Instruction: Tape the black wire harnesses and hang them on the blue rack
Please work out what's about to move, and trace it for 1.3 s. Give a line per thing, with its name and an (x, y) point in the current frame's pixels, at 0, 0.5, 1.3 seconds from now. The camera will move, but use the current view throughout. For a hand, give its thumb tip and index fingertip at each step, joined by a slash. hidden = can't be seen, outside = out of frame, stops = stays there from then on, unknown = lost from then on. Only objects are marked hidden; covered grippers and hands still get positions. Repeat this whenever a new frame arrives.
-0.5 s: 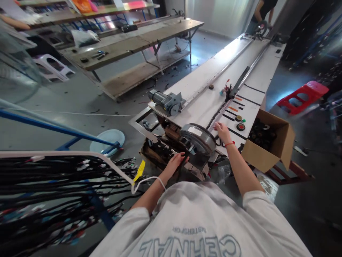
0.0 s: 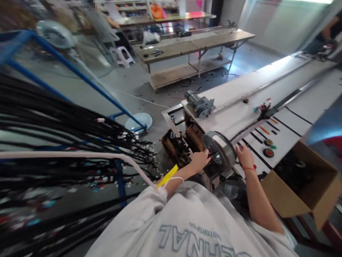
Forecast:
black-handled scissors: (238, 169) (229, 188) (242, 163)
left hand: (211, 157)/(206, 153) (204, 147)/(201, 142) (209, 158)/(211, 154)
right hand: (234, 146)/(236, 149) (232, 174)/(221, 184) (239, 168)/(240, 169)

